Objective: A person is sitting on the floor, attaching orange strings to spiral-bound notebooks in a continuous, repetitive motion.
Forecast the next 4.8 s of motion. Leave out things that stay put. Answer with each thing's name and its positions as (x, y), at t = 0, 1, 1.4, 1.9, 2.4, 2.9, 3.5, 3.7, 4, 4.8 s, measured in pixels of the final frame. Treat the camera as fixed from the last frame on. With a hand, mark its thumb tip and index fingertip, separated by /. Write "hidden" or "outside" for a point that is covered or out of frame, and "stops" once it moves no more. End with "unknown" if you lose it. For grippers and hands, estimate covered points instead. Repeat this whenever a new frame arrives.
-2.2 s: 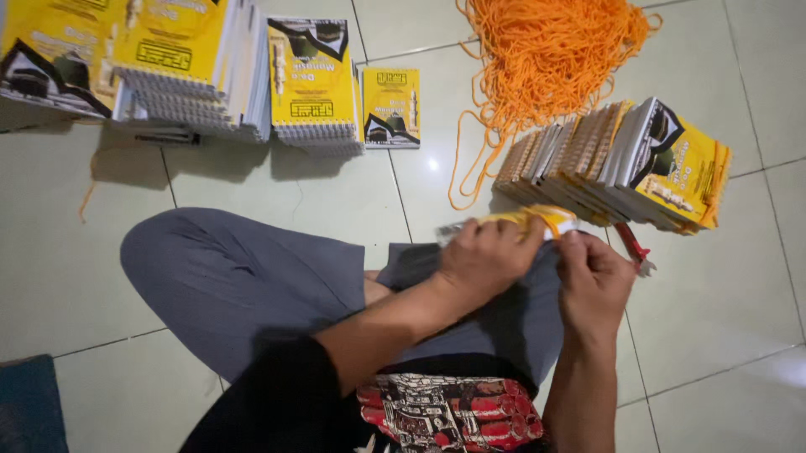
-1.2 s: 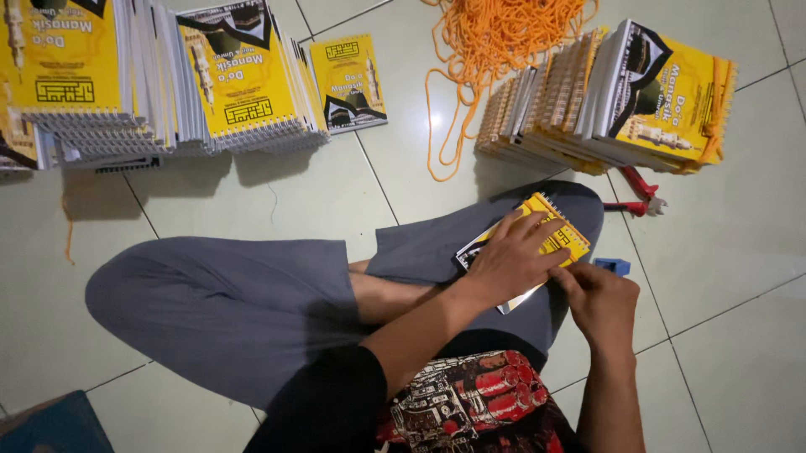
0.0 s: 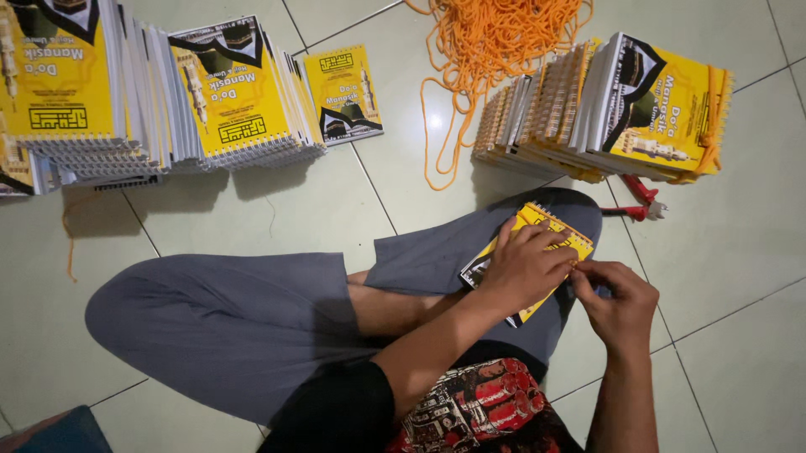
yellow spiral notebook with orange string: (526, 260) (520, 255) (517, 251) (515, 248) (521, 254) (520, 244) (695, 257) (768, 116) (680, 115) (678, 122)
left hand: (572, 268)/(575, 262) (569, 261)/(566, 254) (582, 269)/(569, 250) (569, 256)/(568, 251) (556, 274)/(565, 260) (544, 279)/(502, 216) (455, 254)/(452, 225) (428, 246)/(421, 233) (436, 229)/(426, 217) (648, 105)/(601, 55)
right hand: (575, 278)/(580, 274) (571, 276)/(584, 263) (567, 269)/(580, 263) (561, 277)/(575, 271) (568, 274)/(572, 294) (581, 277)/(596, 264) (780, 278)/(772, 220) outside (730, 160)/(749, 115) outside/(740, 111)

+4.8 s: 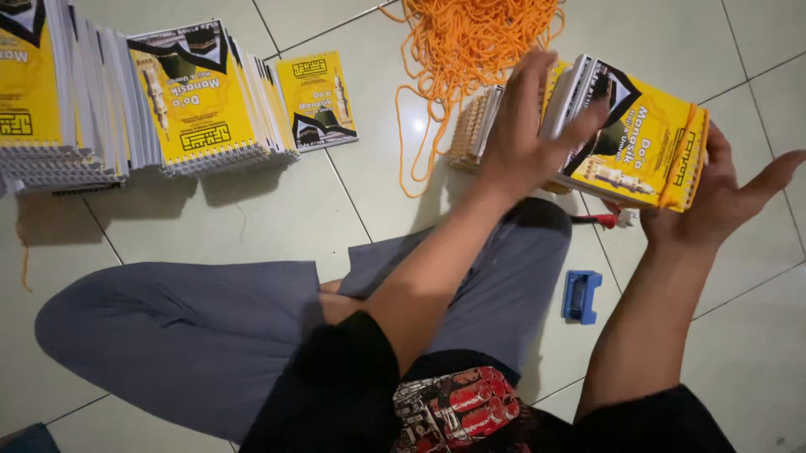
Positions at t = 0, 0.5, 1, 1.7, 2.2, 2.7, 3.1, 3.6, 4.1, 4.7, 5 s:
orange string: hidden hidden hidden hidden hidden (400, 129) (400, 150) (395, 256) (456, 267) (444, 282) (445, 244)
left hand: (598, 121)/(558, 70) (605, 63)/(542, 60) (566, 67)/(511, 71) (510, 68)/(502, 93) (517, 80)/(490, 94) (429, 200)/(413, 172) (396, 210)/(399, 207) (398, 278)/(390, 279) (314, 239)/(298, 250) (419, 289)/(407, 293) (419, 207)/(411, 199)
right hand: (791, 172)/(687, 128) (770, 135)/(624, 98) (745, 134)/(646, 95) (630, 141)/(603, 115) (628, 132)/(598, 105) (661, 151)/(618, 116) (661, 266)/(610, 243) (394, 287)/(400, 276) (674, 336)/(682, 362) (477, 293)/(491, 250) (470, 256)/(463, 258)

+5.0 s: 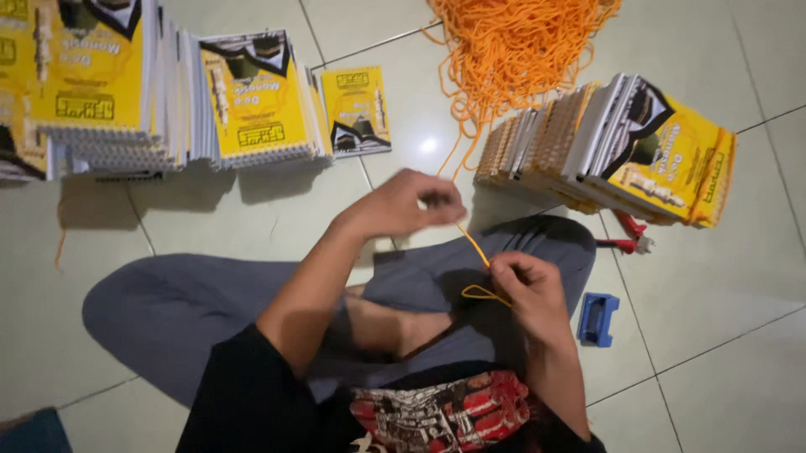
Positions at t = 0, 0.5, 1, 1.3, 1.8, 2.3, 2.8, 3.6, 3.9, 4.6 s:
yellow spiral notebook: (356, 111) (391, 178) (415, 222) (410, 223) (408, 216) (400, 224) (417, 251) (404, 261) stops
orange string: (479, 255) (482, 285) (467, 288) (473, 280) (475, 278) (515, 242) (505, 231) (460, 205) (455, 208) (426, 288)
left hand: (460, 217)/(450, 210) (421, 235)/(407, 197) (404, 225)/(390, 203) (415, 221)/(393, 201) (409, 210)/(402, 176) (378, 209)/(395, 191) (392, 232)/(412, 216) (375, 245)/(402, 225) (378, 245)/(404, 224) (392, 251)/(408, 223)
right hand: (500, 270)/(492, 271) (496, 282)/(491, 275) (485, 276)/(481, 267) (488, 276)/(489, 257) (493, 277)/(494, 260) (529, 253)/(542, 242) (533, 239)/(539, 233) (470, 206)/(489, 201) (464, 210)/(474, 208) (410, 247)/(417, 202)

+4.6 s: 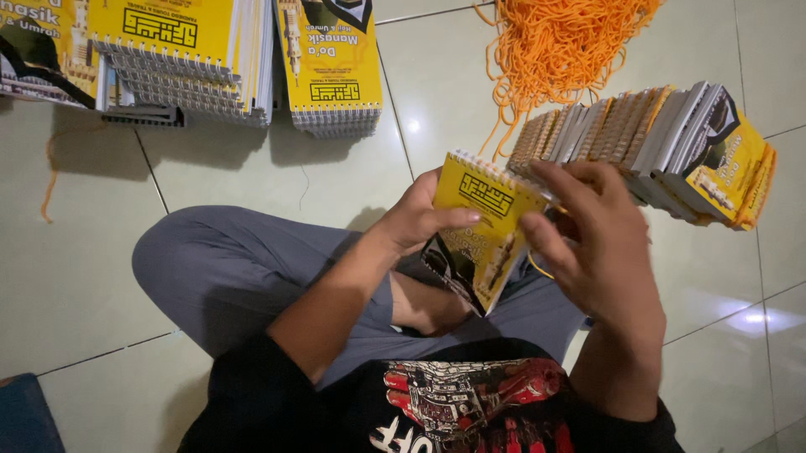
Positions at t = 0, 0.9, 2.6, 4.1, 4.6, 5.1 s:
yellow spiral notebook: (482, 230) (482, 222) (441, 127) stops
orange string: (539, 262) hidden (534, 249) (491, 215) (501, 227) (468, 250)
left hand: (479, 224)/(488, 198) (473, 185)/(503, 182) (448, 211)/(436, 224) (487, 226)/(491, 227) (492, 234)/(495, 234) (482, 268)/(484, 268)
right hand: (530, 220)/(537, 176) (483, 236)/(493, 215) (781, 343)/(769, 342) (500, 253)/(499, 246) (514, 253)/(523, 235) (496, 274)/(494, 271)

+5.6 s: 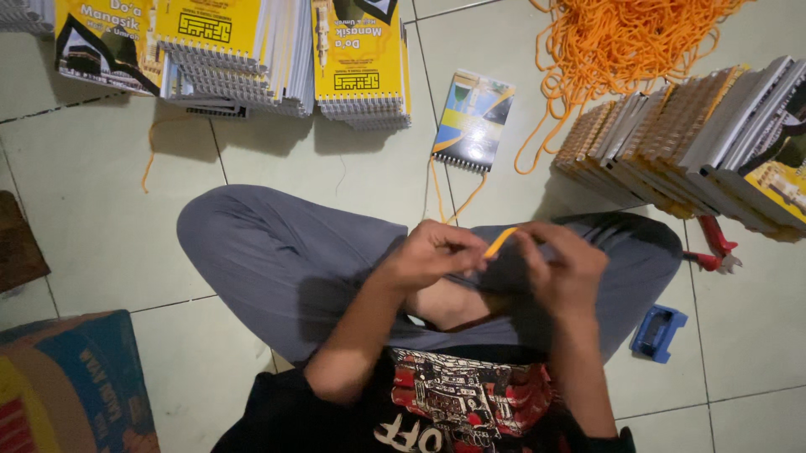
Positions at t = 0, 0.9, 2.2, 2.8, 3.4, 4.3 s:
orange string: (494, 243) (488, 217) (502, 226) (506, 225) (505, 240) (510, 236)
left hand: (481, 261)/(490, 253) (500, 248)/(512, 242) (498, 235)/(504, 234) (502, 235)/(511, 232) (496, 254)/(513, 246) (506, 246)/(514, 240)

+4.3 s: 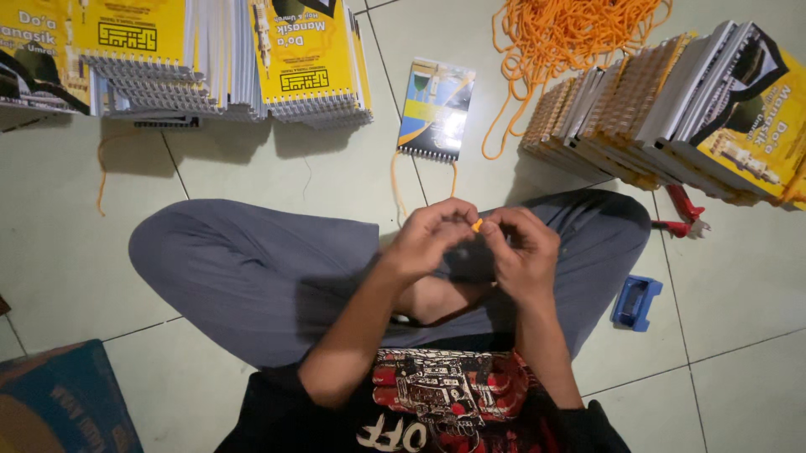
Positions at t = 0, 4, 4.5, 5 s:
yellow spiral notebook: (436, 109) outside (154, 2) (42, 23)
orange string: (474, 225) (461, 144) (505, 184) (367, 189)

